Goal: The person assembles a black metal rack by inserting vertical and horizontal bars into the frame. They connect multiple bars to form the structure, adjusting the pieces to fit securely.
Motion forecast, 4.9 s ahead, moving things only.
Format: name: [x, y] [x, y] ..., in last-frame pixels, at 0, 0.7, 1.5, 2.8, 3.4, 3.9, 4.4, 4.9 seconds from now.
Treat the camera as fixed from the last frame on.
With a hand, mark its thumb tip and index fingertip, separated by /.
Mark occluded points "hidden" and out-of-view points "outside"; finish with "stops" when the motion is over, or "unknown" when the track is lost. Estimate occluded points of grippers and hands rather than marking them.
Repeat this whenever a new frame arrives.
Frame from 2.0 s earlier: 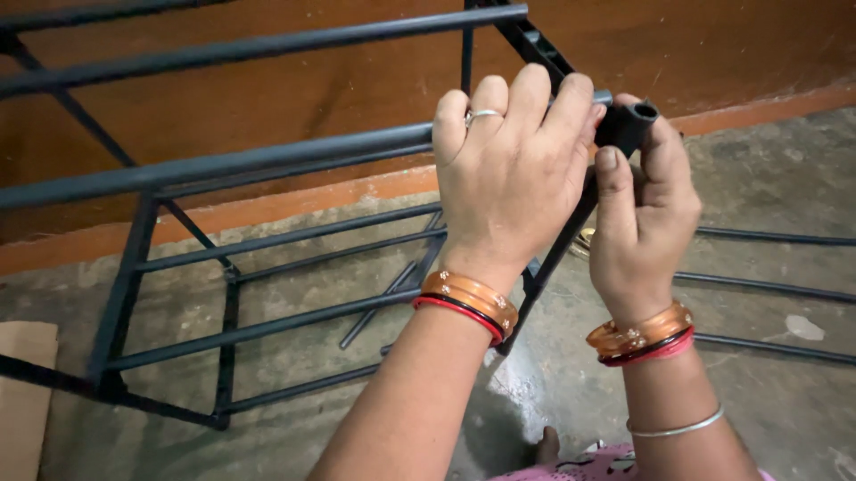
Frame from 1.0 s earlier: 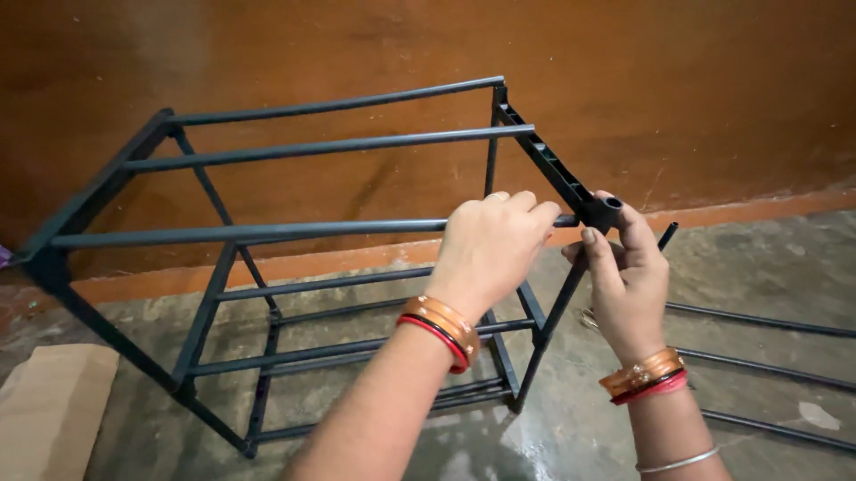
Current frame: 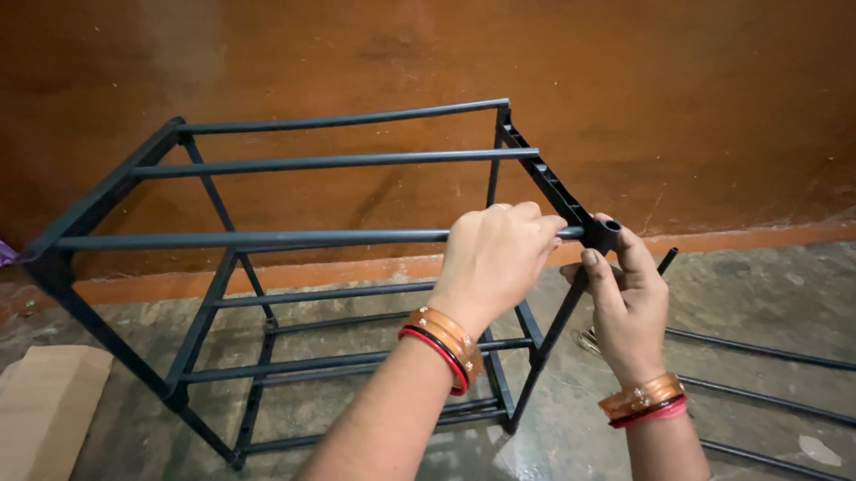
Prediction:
black metal rack: [334, 287] [332, 290] [337, 301] [328, 316] [303, 336] [301, 341] [310, 337] [314, 336]
left hand: [556, 240]/[557, 233] [556, 238]/[548, 242] [544, 278]/[553, 221] [555, 254]/[543, 261] [481, 168]/[487, 163] [475, 176]/[489, 164] [468, 190]/[477, 181] [470, 188]/[482, 180]
right hand: [588, 254]/[599, 223] [580, 252]/[593, 220] [568, 269]/[583, 237] [600, 251]/[577, 231] [505, 202]/[529, 201] [513, 194]/[514, 204] [514, 186]/[517, 200] [513, 187]/[514, 197]

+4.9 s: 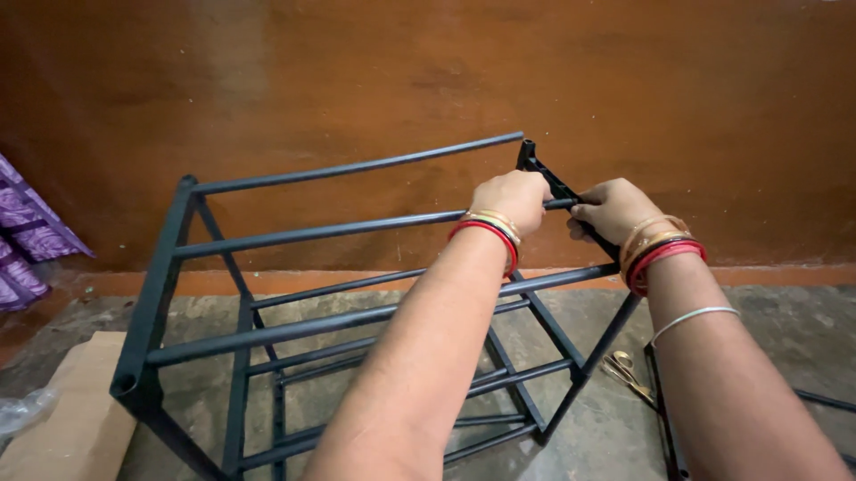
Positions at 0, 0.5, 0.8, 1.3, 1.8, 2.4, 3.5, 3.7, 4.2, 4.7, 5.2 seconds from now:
black metal rack: [381, 334] [380, 332] [374, 331] [379, 327] [373, 320] [405, 316] [405, 306] [431, 318] [438, 307] [402, 301] [413, 282]
left hand: [536, 206]/[546, 200] [537, 208]/[539, 201] [536, 209]/[537, 204] [548, 205]/[535, 208] [546, 212]/[527, 212] [554, 237]/[529, 224] [355, 271]/[306, 217] [351, 272]/[327, 211] [337, 207]/[330, 203] [283, 226]/[250, 169] [346, 255]/[273, 238]
right hand: [574, 207]/[572, 216] [570, 216]/[574, 224] [570, 228]/[583, 229] [574, 207]/[568, 217] [576, 209]/[563, 215] [601, 228]/[597, 239] [614, 224]/[613, 212] [640, 244]/[585, 222] [628, 283]/[589, 252] [457, 340]/[453, 294] [428, 282]/[422, 231]

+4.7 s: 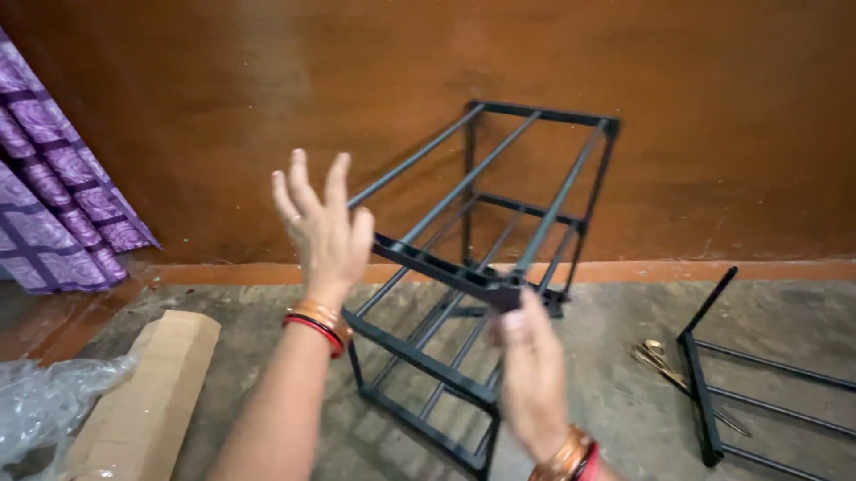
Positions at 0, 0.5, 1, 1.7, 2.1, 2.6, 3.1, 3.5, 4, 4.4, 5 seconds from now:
black metal rack: [468, 274] [472, 263] [570, 286] [572, 287] [576, 287] [572, 285] [572, 283] [570, 286] [576, 287] [583, 292] [576, 297]
left hand: [363, 208]/[338, 159] [414, 236]/[349, 222] [412, 209]/[418, 182] [396, 206]/[431, 218] [406, 231]/[433, 213] [392, 217]/[432, 203] [397, 224]/[441, 201] [407, 228]/[447, 203] [408, 223]/[443, 201] [406, 219]/[440, 198] [407, 222]/[439, 206]
right hand: [519, 308]/[514, 270] [496, 252]/[493, 207] [447, 252]/[445, 235] [455, 252]/[443, 235] [452, 251]/[450, 233] [451, 247]/[451, 232] [444, 249]/[453, 240] [440, 248]/[458, 250] [437, 243]/[454, 237] [422, 233]/[462, 257] [489, 252]/[528, 255]

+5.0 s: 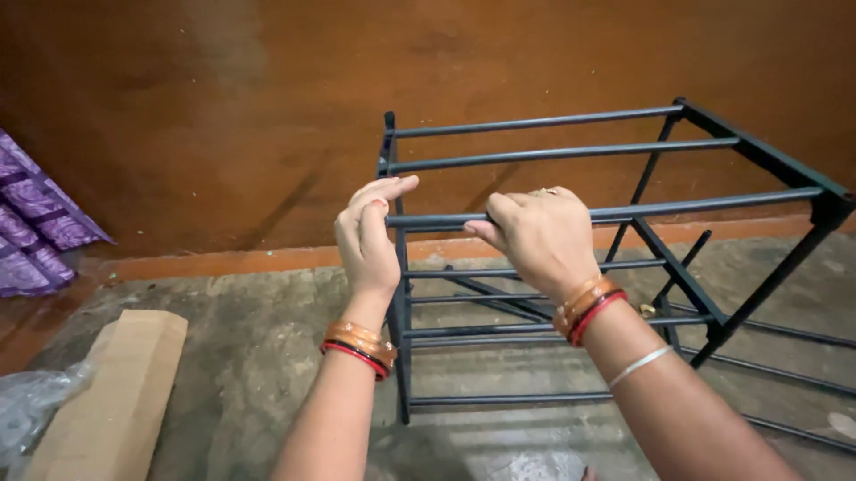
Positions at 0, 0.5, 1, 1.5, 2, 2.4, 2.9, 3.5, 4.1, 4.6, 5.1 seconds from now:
black metal rack: [555, 267] [554, 262] [546, 259] [544, 256] [546, 261] [547, 262] [518, 240] stops
black plastic side bracket: [502, 297] [502, 297] [502, 297] [502, 297] [502, 297] [502, 297] [502, 297] [502, 297] [502, 297] [492, 265] [494, 264]
short black rod: [486, 325] [486, 325] [486, 325] [486, 325] [486, 325] [486, 325] [486, 325] [486, 325] [486, 325] [481, 285] [483, 303]
left hand: [378, 202]/[410, 183] [379, 200]/[412, 177] [369, 201]/[393, 167] [364, 200]/[396, 178] [365, 201]/[397, 180] [367, 200]/[399, 184] [469, 288]/[429, 238] [478, 294]/[470, 282] [480, 315]/[476, 311] [476, 324]/[477, 325] [470, 325]/[470, 322]
right hand: [465, 228]/[505, 228] [455, 220]/[497, 223] [462, 238]/[474, 207] [441, 221]/[474, 214] [391, 225]/[431, 219] [399, 222]/[425, 224] [525, 288]/[525, 251] [532, 279]/[539, 262] [520, 313]/[525, 298] [525, 290]/[520, 286] [513, 296]/[519, 277]

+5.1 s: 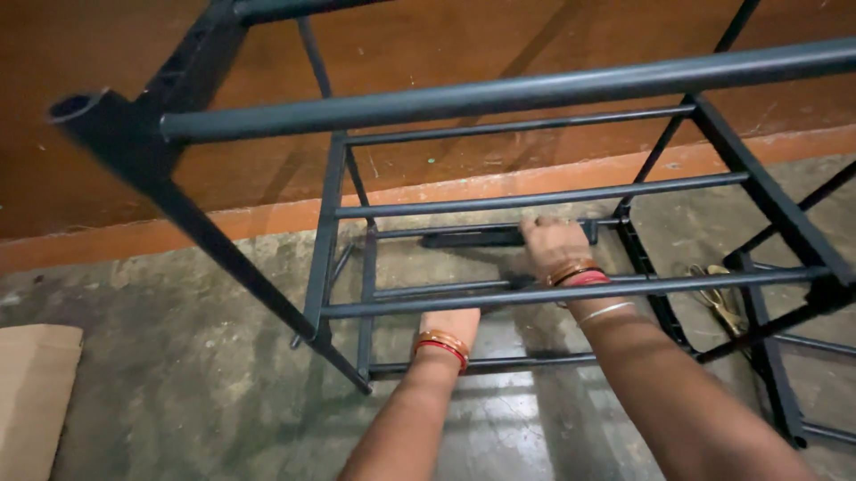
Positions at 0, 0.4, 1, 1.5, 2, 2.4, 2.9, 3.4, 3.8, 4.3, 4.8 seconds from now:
black plastic side bracket: [508, 237] [549, 290] [768, 440] outside outside outside [701, 398] [721, 324] stops
short black rod: [482, 301] [478, 310] [704, 441] [711, 381] [705, 358] [693, 355] [713, 368] [738, 383] stops
short black rod: [325, 291] [325, 291] [325, 291] [325, 291] [325, 291] [325, 291] [325, 291] [325, 291] [385, 271] [420, 275] [436, 262]
short black rod: [538, 204] [538, 204] [538, 204] [538, 204] [538, 204] [538, 204] [538, 204] [538, 204] [538, 204] [538, 204] [548, 221]
left hand: [466, 302]/[466, 296] [478, 329]/[462, 332] [706, 469]/[700, 467] [726, 425]/[687, 407] [716, 400]/[699, 395] [755, 396]/[730, 369] [672, 364]/[667, 343] [442, 306]/[431, 286] [394, 269]/[394, 269] [445, 251]/[442, 249] [479, 243]/[470, 241]
right hand: [523, 260]/[531, 234] [554, 301]/[560, 292] [733, 443]/[734, 443] outside outside outside/[816, 461] [721, 404]/[705, 381] [486, 321]/[474, 302] [470, 271]/[472, 254] [546, 234]/[551, 205] [542, 228]/[549, 218]

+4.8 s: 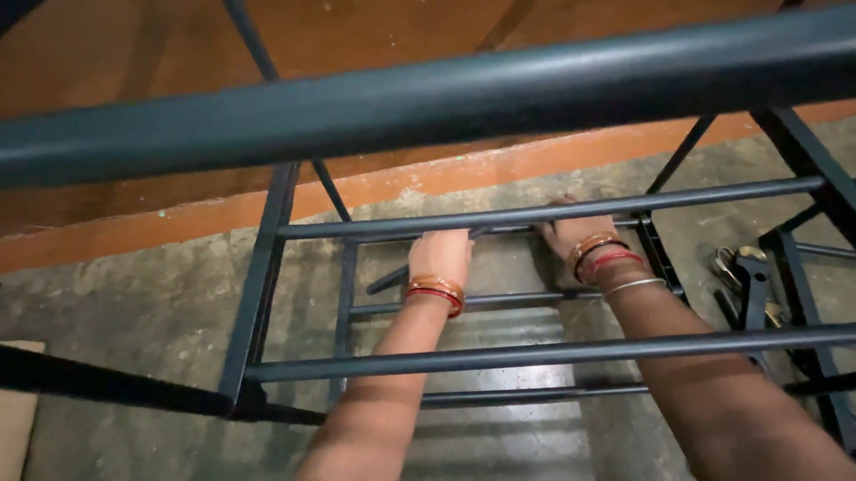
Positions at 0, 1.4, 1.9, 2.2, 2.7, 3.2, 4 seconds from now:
short black rod: [425, 262] [530, 290] [643, 375] [751, 471] [711, 416] [770, 476] outside
short black rod: [548, 224] [548, 296] [732, 441] outside hidden hidden outside
black bracket with attached rods: [819, 327] [819, 327] [819, 327] [819, 327] [821, 328] [846, 298] [843, 161]
left hand: [471, 242]/[462, 240] [525, 279]/[520, 260] [623, 345]/[619, 343] [748, 426]/[736, 424] [731, 382]/[692, 345] outside/[800, 323] outside
right hand: [540, 223]/[548, 211] [549, 323]/[544, 280] [716, 442]/[682, 386] outside [767, 391]/[776, 376] outside outside/[771, 249]

